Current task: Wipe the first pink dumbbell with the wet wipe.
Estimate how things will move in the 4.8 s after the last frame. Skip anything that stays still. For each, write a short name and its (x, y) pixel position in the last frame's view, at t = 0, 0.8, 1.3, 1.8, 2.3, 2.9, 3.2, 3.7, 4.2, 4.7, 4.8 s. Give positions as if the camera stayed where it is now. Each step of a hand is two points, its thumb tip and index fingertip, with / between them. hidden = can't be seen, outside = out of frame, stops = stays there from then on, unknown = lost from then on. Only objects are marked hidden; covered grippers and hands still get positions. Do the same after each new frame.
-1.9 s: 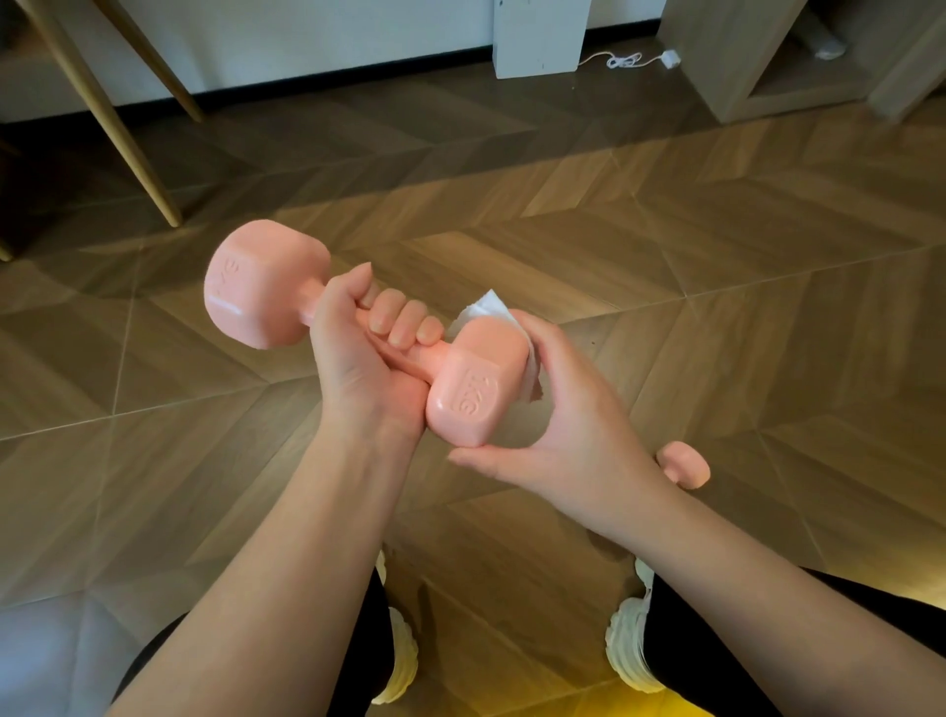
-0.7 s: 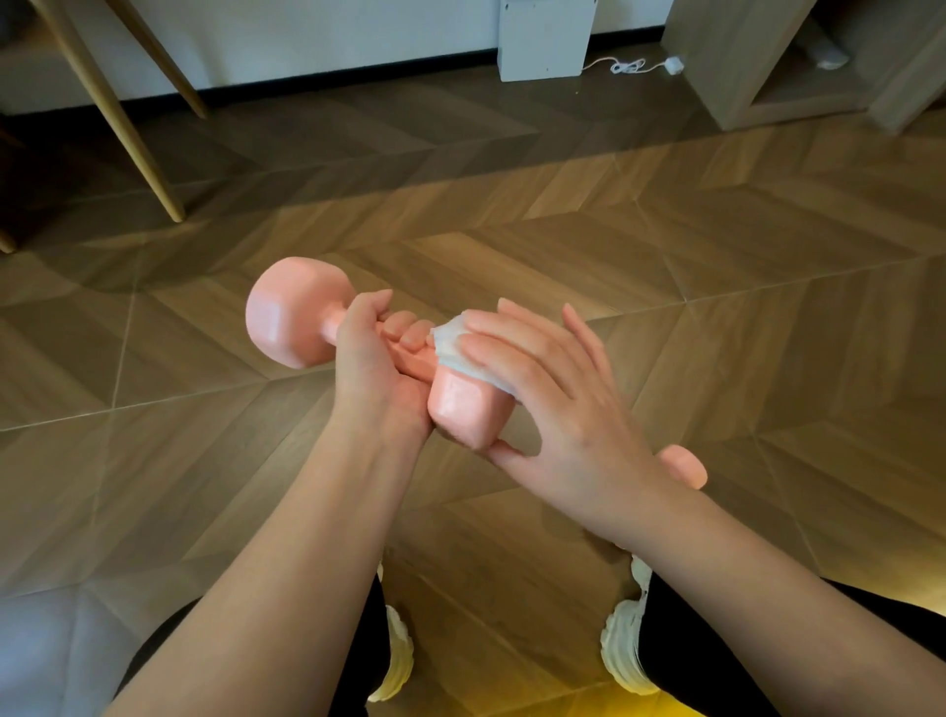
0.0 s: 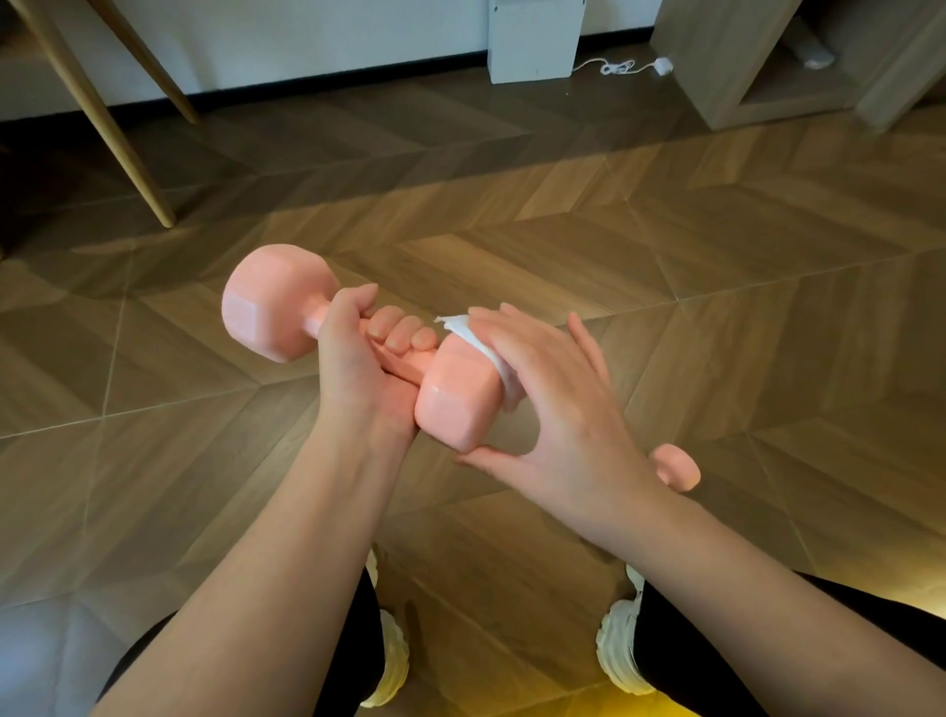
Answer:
pink dumbbell: (372, 347) (379, 348) (362, 355) (363, 358) (363, 349) (367, 338) (375, 351) (365, 338) (383, 355) (398, 363) (406, 366)
white wet wipe: (477, 340) (481, 325) (480, 337) (447, 354) (479, 343) (490, 324) (448, 365) (471, 352) (478, 398) (496, 432) (475, 425)
left hand: (384, 288)/(365, 332) (386, 291)/(372, 326) (363, 304)/(351, 330) (365, 306)/(353, 331) (365, 299)/(355, 323) (367, 286)/(353, 322) (383, 282)/(370, 327) (368, 277)/(350, 319) (411, 299)/(386, 323) (435, 318)/(409, 341) (442, 325)/(416, 348)
right hand: (447, 452)/(469, 318) (441, 466)/(478, 319) (450, 450)/(473, 319) (440, 457)/(448, 335) (443, 456)/(468, 318) (442, 433)/(482, 307) (458, 428)/(457, 343) (451, 424)/(468, 320) (467, 468)/(464, 379) (460, 495)/(460, 414) (457, 503)/(451, 429)

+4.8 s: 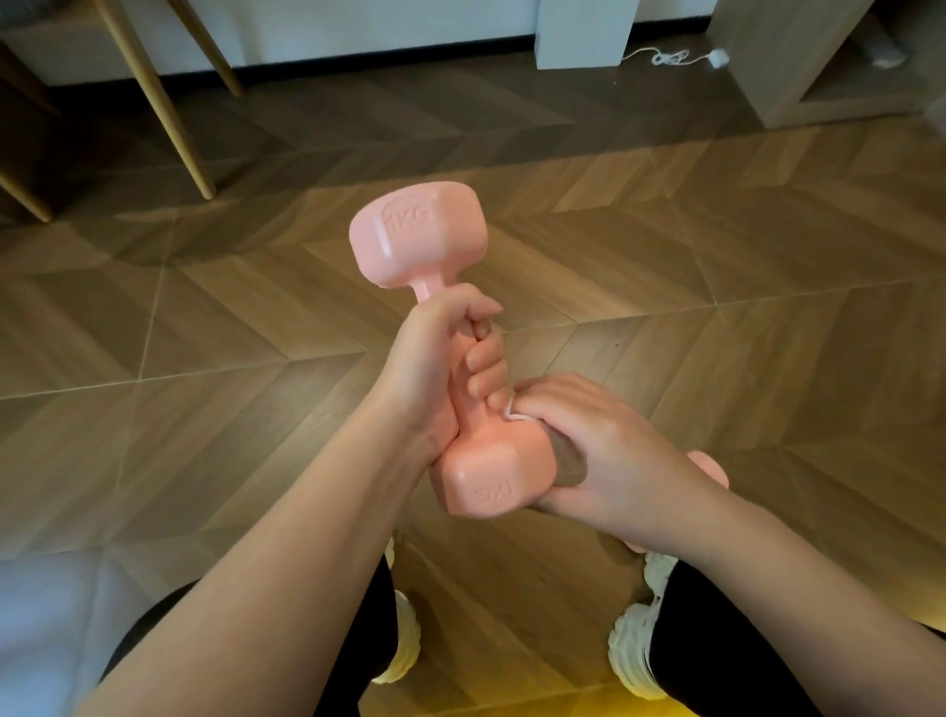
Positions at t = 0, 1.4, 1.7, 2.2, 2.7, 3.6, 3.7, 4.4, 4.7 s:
pink dumbbell: (457, 350) (452, 356) (470, 346) (464, 362) (475, 355) (482, 338) (484, 330) (491, 324) (492, 326)
white wet wipe: (520, 415) (528, 439) (535, 433) (534, 447) (543, 434) (546, 422) stops
left hand: (496, 311)/(470, 333) (484, 303)/(462, 314) (520, 303)/(497, 301) (501, 294)/(491, 310) (520, 300)/(501, 310) (489, 278)/(502, 311) (481, 272)/(510, 301) (510, 278)/(508, 293) (482, 282)/(513, 297)
right hand: (499, 493)/(495, 418) (486, 490)/(496, 424) (508, 469)/(510, 415) (506, 486)/(516, 428) (497, 478)/(525, 425) (513, 454)/(530, 408) (506, 446)/(528, 404) (512, 435)/(536, 402) (509, 433)/(535, 397)

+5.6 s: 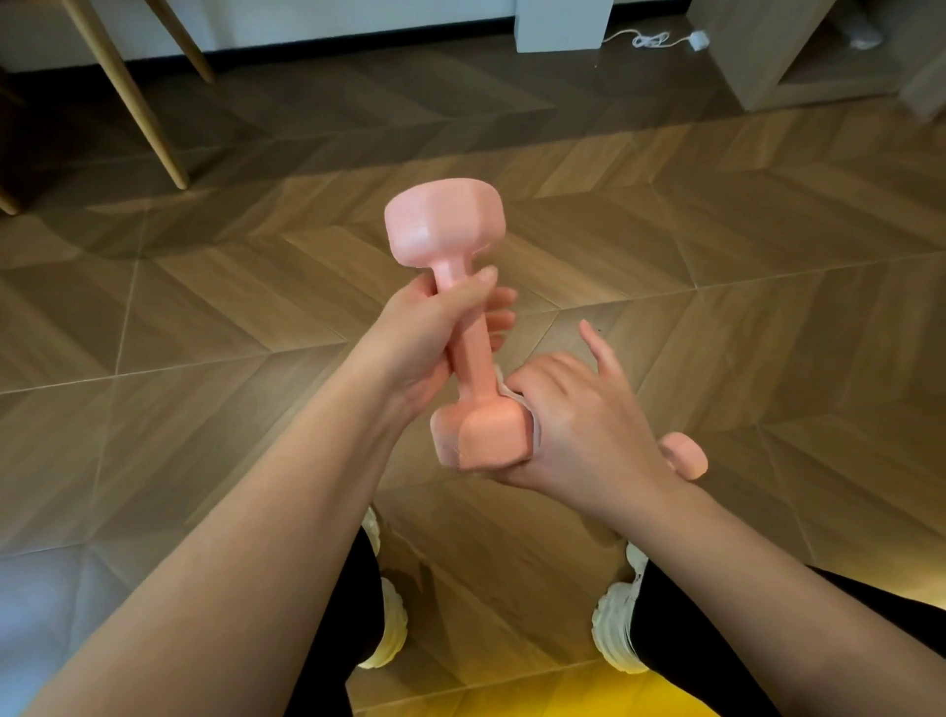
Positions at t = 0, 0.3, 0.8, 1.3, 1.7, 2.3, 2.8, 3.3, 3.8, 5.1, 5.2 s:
pink dumbbell: (466, 328) (462, 322) (465, 319) (455, 325) (438, 328) (444, 328) (458, 326) (468, 323) (449, 329) (442, 335) (445, 341)
white wet wipe: (525, 408) (507, 380) (515, 380) (517, 407) (514, 411) (524, 411) (527, 408) (523, 397) (521, 398) (522, 413) (497, 407)
left hand: (493, 276)/(490, 280) (473, 263)/(478, 280) (462, 261)/(477, 276) (494, 265)/(478, 295) (480, 268)/(454, 296) (487, 275)/(455, 303) (506, 288)/(482, 287) (493, 290)/(476, 291) (490, 269)/(468, 300) (482, 279)/(453, 302) (487, 286)/(458, 308)
right hand: (477, 442)/(516, 403) (473, 446)/(509, 392) (490, 431)/(519, 387) (482, 454)/(503, 406) (483, 455)/(479, 402) (482, 455)/(489, 395) (482, 436)/(513, 398) (481, 451)/(504, 397) (472, 465)/(495, 399) (473, 470)/(488, 409) (474, 484)/(471, 418)

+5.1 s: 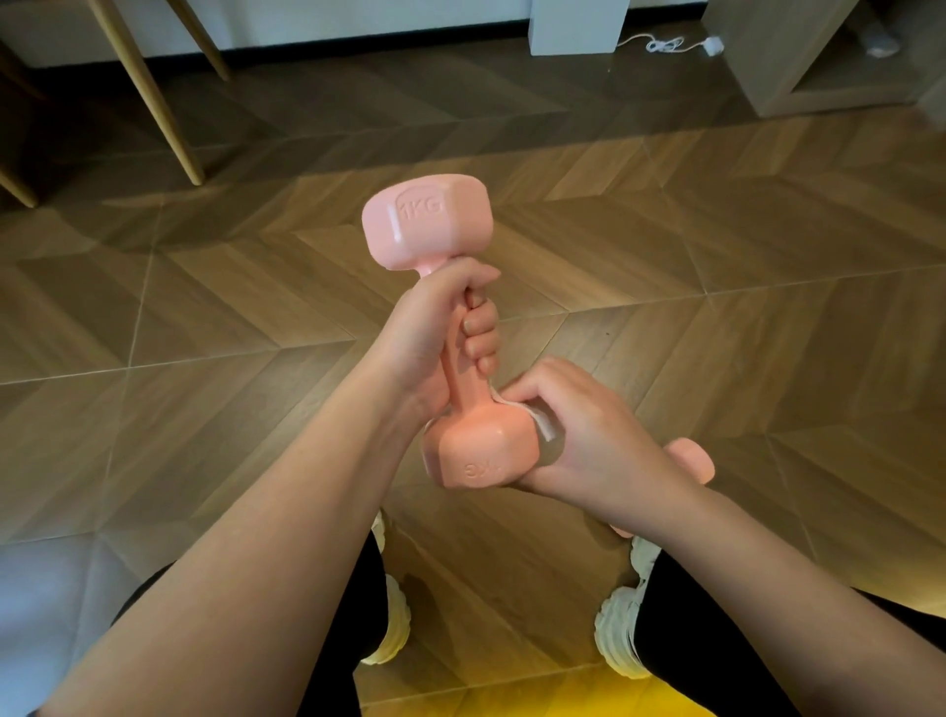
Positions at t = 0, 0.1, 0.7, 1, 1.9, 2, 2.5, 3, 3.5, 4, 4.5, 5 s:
pink dumbbell: (457, 334) (460, 340) (450, 338) (457, 391) (487, 391) (482, 390) (476, 393) (467, 388) (479, 398) (478, 382) (480, 396) (482, 398)
white wet wipe: (534, 414) (509, 407) (552, 393) (597, 326) (593, 313) (586, 319) (589, 322) (581, 304) (564, 310) (593, 308) (567, 331) (573, 328)
left hand: (498, 280)/(469, 302) (503, 287)/(474, 309) (498, 298)/(472, 314) (506, 359)/(492, 364) (524, 357)/(515, 370) (515, 353)/(508, 365) (521, 358)/(502, 377) (540, 373)/(499, 392) (559, 383)/(513, 401) (550, 364)/(495, 386) (529, 366)/(497, 387) (550, 381)/(505, 401)
right hand: (484, 469)/(500, 409) (484, 483)/(482, 417) (562, 401)/(549, 395) (610, 332)/(589, 316) (616, 296)/(558, 282) (608, 302)/(554, 290) (593, 313)/(546, 306) (604, 333)/(555, 357) (610, 332)/(565, 293) (623, 333)/(580, 296) (610, 351)/(575, 303) (614, 349)/(572, 306)

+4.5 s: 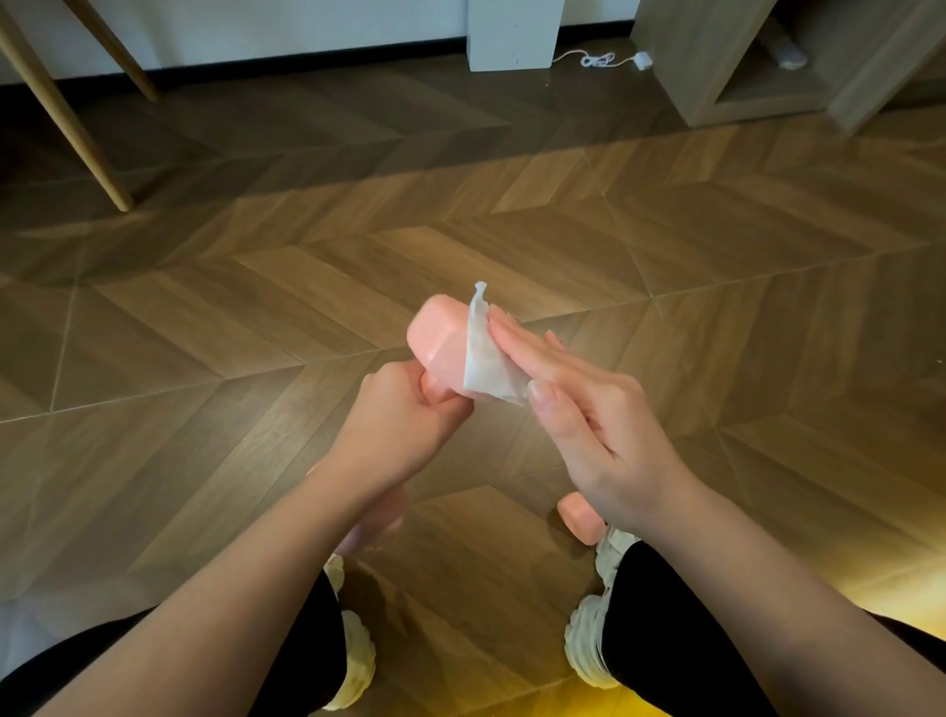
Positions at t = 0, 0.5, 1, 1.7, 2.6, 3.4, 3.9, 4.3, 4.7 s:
pink dumbbell: (414, 424) (414, 427) (418, 437) (412, 434) (395, 417) (396, 353) (357, 361) (351, 352) (342, 339)
white wet wipe: (489, 355) (494, 351) (487, 355) (492, 360) (500, 403) (480, 372) (467, 395) (466, 400) (460, 363)
left hand: (464, 388)/(430, 414) (485, 403)/(437, 428) (485, 415)/(448, 439) (482, 420)/(445, 436) (424, 428)/(431, 418) (414, 284)/(403, 313) (371, 299)/(352, 331) (370, 288)/(347, 324) (357, 277)/(331, 317)
right hand: (531, 373)/(497, 324) (533, 371)/(494, 328) (530, 370)/(493, 328) (541, 362)/(491, 335) (459, 463)/(463, 408) (443, 430)/(450, 390) (414, 451)/(443, 381) (406, 453)/(446, 372) (406, 483)/(437, 355)

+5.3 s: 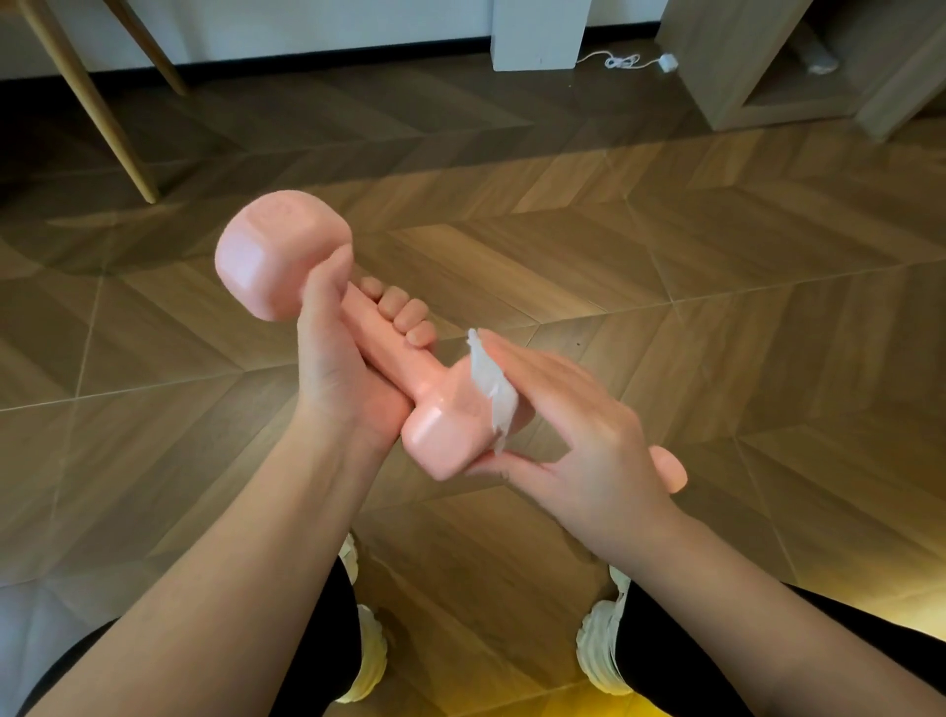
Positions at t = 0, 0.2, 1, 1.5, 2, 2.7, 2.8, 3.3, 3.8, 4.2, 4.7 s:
pink dumbbell: (377, 336) (385, 342) (394, 365) (374, 363) (377, 362) (376, 349) (377, 349) (379, 351) (385, 354) (383, 350) (379, 357)
white wet wipe: (492, 384) (478, 391) (456, 436) (440, 419) (443, 414) (499, 376) (475, 379) (473, 382) (459, 407) (458, 399) (451, 412)
left hand: (362, 253)/(369, 301) (364, 248)/(377, 303) (418, 289)/(395, 323) (387, 291)/(377, 316) (392, 291)/(380, 321) (391, 283)/(369, 317) (392, 282)/(368, 317) (391, 287)/(370, 318) (391, 272)/(385, 314) (377, 264)/(392, 307) (375, 267)/(385, 308)
right hand: (458, 455)/(486, 344) (457, 459)/(481, 348) (456, 471)/(455, 385) (470, 441)/(445, 379) (455, 451)/(451, 384) (457, 469)/(480, 351) (458, 461)/(481, 348) (460, 463)/(469, 352) (468, 442)/(463, 373) (478, 416)/(469, 369) (484, 415)/(451, 377)

